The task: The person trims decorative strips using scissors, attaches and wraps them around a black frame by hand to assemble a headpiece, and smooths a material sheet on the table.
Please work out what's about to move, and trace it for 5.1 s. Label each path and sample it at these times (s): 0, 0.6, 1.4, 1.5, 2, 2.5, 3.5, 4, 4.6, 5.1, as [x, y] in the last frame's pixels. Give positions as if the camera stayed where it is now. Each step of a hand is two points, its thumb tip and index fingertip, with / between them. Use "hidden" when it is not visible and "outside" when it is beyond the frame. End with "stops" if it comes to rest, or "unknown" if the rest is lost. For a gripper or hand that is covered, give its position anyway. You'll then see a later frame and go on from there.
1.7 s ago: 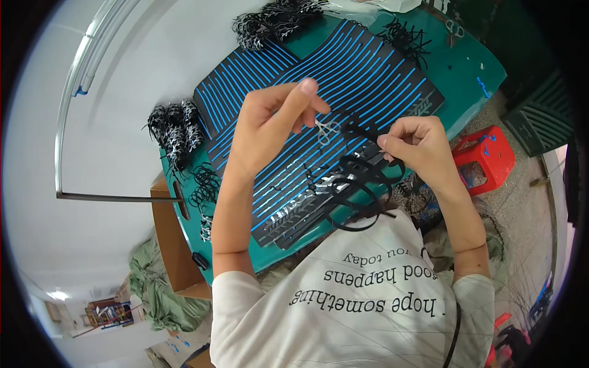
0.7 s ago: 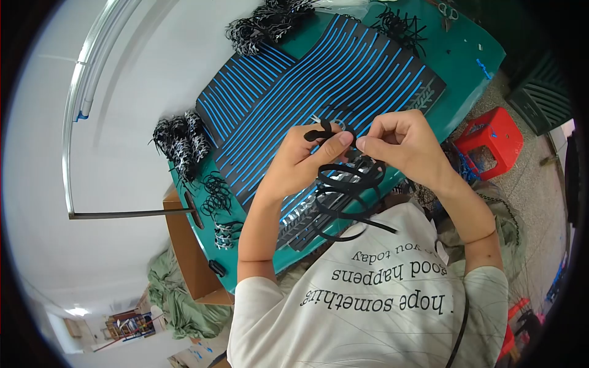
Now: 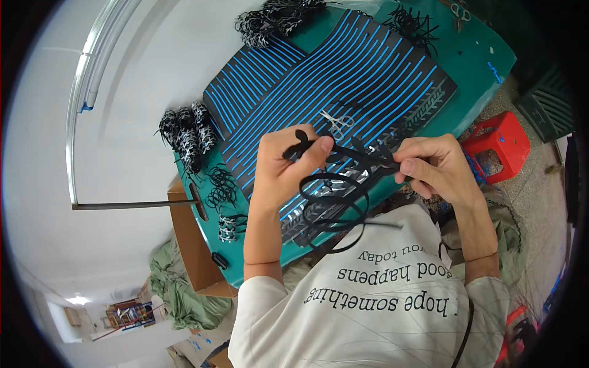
black spiral frame with rhinestone leaf strip: [339, 175] [351, 184] [353, 181] [346, 183] [345, 177] [319, 194] [364, 171] [361, 164] [361, 164] [368, 159]
left hand: [328, 140]/[319, 158] [332, 156]/[310, 170] [355, 169]/[342, 169] [353, 163]/[343, 169] [334, 156]/[315, 164] [338, 164]/[325, 171] [338, 157]/[323, 160] [356, 167]/[351, 158] [343, 157]/[335, 152] [345, 154]/[338, 150]
right hand: [402, 164]/[394, 162] [402, 181]/[393, 171] [367, 160]/[375, 169] [365, 149]/[370, 162] [398, 142]/[396, 175] [400, 138]/[402, 171] [388, 163]/[396, 175] [371, 154]/[374, 164] [402, 142]/[398, 169] [396, 154]/[391, 167]

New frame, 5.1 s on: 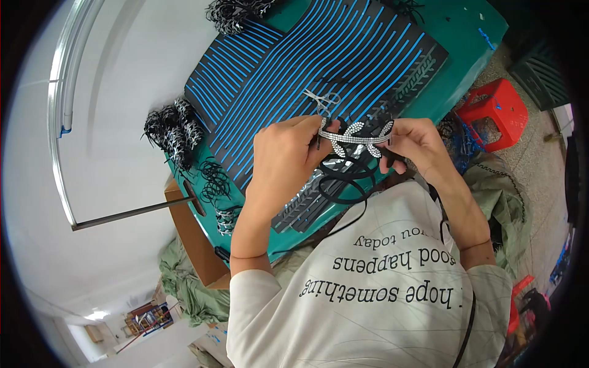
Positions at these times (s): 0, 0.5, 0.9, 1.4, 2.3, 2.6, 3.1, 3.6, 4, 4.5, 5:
black spiral frame with rhinestone leaf strip: [353, 144] [367, 152] [333, 154] [332, 181] [367, 162] [372, 159] [325, 168] [344, 167] [352, 159] [368, 162] [311, 160]
left hand: [326, 141]/[317, 137] [350, 161]/[339, 158] [325, 149]/[326, 149] [324, 144]/[314, 150] [332, 153]/[313, 155] [339, 175]/[319, 166] [316, 158]/[314, 150] [313, 159]/[309, 152] [311, 158]/[310, 150] [329, 169]/[330, 162] [298, 166]/[298, 149]
right hand: [384, 136]/[381, 150] [369, 153]/[370, 148] [372, 136]/[369, 152] [420, 138]/[404, 174] [385, 161]/[389, 162] [378, 165]/[383, 160] [379, 143]/[381, 171] [390, 152]/[382, 172] [377, 160]/[370, 165] [370, 162]/[366, 166] [386, 130]/[376, 170]

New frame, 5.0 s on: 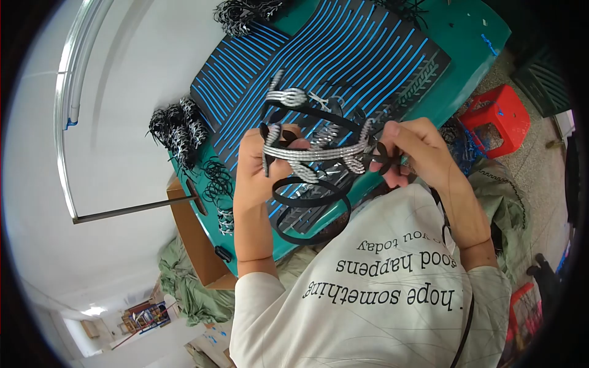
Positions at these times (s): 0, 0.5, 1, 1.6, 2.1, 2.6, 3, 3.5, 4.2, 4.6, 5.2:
black spiral frame with rhinestone leaf strip: [315, 154] [335, 151] [364, 155] [323, 145] [330, 152] [345, 144] [360, 144] [366, 145] [350, 144] [357, 142] [359, 141]
left hand: [302, 160]/[302, 143] [309, 143]/[287, 148] [310, 156]/[298, 154] [323, 151]/[323, 138] [314, 148]/[318, 134] [324, 147]/[327, 128] [324, 146]/[317, 140] [344, 158]/[339, 158] [326, 160]/[310, 152] [329, 157]/[298, 159] [337, 159]/[338, 156]
right hand: [387, 126]/[377, 166] [395, 144]/[384, 167] [372, 154]/[369, 155] [368, 133]/[359, 150] [389, 136]/[386, 163] [400, 141]/[384, 155] [384, 151]/[376, 154] [376, 149]/[373, 143] [391, 139]/[382, 165] [388, 156]/[385, 169] [367, 152]/[360, 147]

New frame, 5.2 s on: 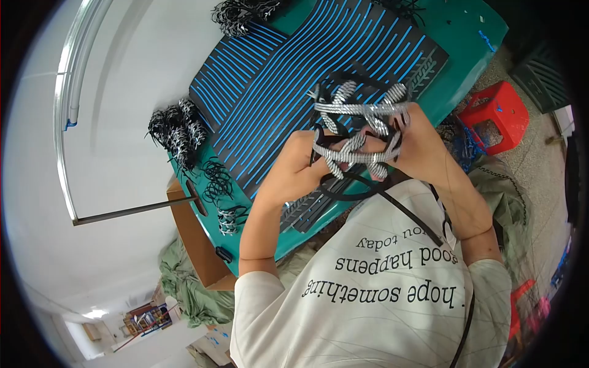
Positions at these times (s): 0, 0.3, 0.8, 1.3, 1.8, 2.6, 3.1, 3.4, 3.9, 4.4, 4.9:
black spiral frame with rhinestone leaf strip: [359, 136] [327, 133] [344, 136] [366, 139] [304, 117] [313, 120] [284, 117] [305, 125] [298, 127] [333, 129] [348, 125]
left hand: [337, 154]/[338, 151] [305, 149]/[305, 150] [312, 144]/[297, 151] [327, 152]/[311, 153] [297, 138]/[305, 127] [310, 143]/[321, 128] [294, 139]/[308, 126] [300, 144]/[312, 126] [276, 136]/[286, 126] [300, 149]/[300, 143] [309, 146]/[298, 141]
right hand: [367, 147]/[360, 142] [368, 141]/[358, 158] [379, 139]/[373, 157] [368, 143]/[364, 143] [368, 133]/[366, 147] [343, 150]/[342, 133] [357, 144]/[351, 142] [348, 145]/[346, 152] [368, 117]/[363, 146] [391, 116]/[385, 145] [385, 144]/[382, 146]

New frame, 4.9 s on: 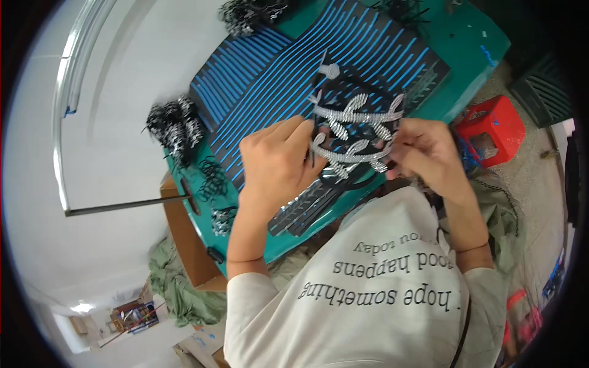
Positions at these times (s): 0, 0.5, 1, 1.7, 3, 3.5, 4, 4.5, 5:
black spiral frame with rhinestone leaf strip: [355, 131] [293, 133] [299, 127] [316, 130] [334, 148] [259, 182] [219, 207] [234, 188] [268, 158]
left hand: [315, 149]/[305, 144] [277, 134]/[282, 125] [287, 136]/[295, 127] [301, 140]/[302, 129] [308, 183]/[302, 183] [252, 205]/[240, 217] [221, 232]/[217, 235] [230, 211]/[218, 217] [245, 202]/[234, 202]
right hand: [389, 150]/[386, 153] [375, 149]/[364, 145] [361, 166]/[363, 166] [399, 215]/[387, 187] [367, 134]/[371, 154] [281, 177]/[288, 189] [252, 206]/[259, 213] [252, 185]/[254, 190] [278, 177]/[280, 171]

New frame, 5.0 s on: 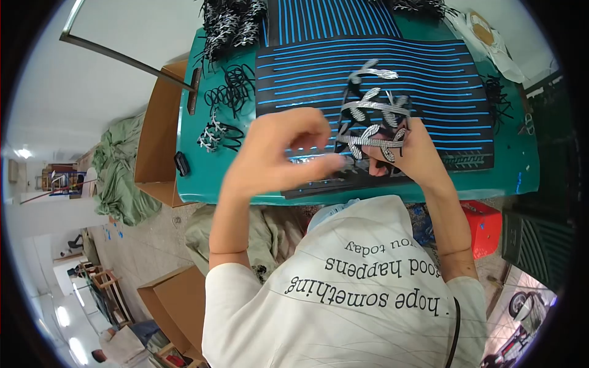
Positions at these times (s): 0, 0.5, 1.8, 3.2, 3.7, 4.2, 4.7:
black spiral frame with rhinestone leaf strip: [373, 124] [369, 123] [408, 135] [349, 121] [373, 123] [398, 122] [320, 101]
left hand: [328, 149]/[313, 139] [357, 149]/[359, 149] [343, 157]/[345, 141] [328, 154]/[330, 145] [342, 152]/[333, 152] [367, 162]/[351, 158] [318, 140]/[326, 152]
right hand: [370, 148]/[374, 144] [389, 145]/[387, 138] [401, 163]/[405, 159] [402, 142]/[389, 164] [387, 159]/[387, 163] [386, 157]/[397, 147] [388, 149]/[383, 156]

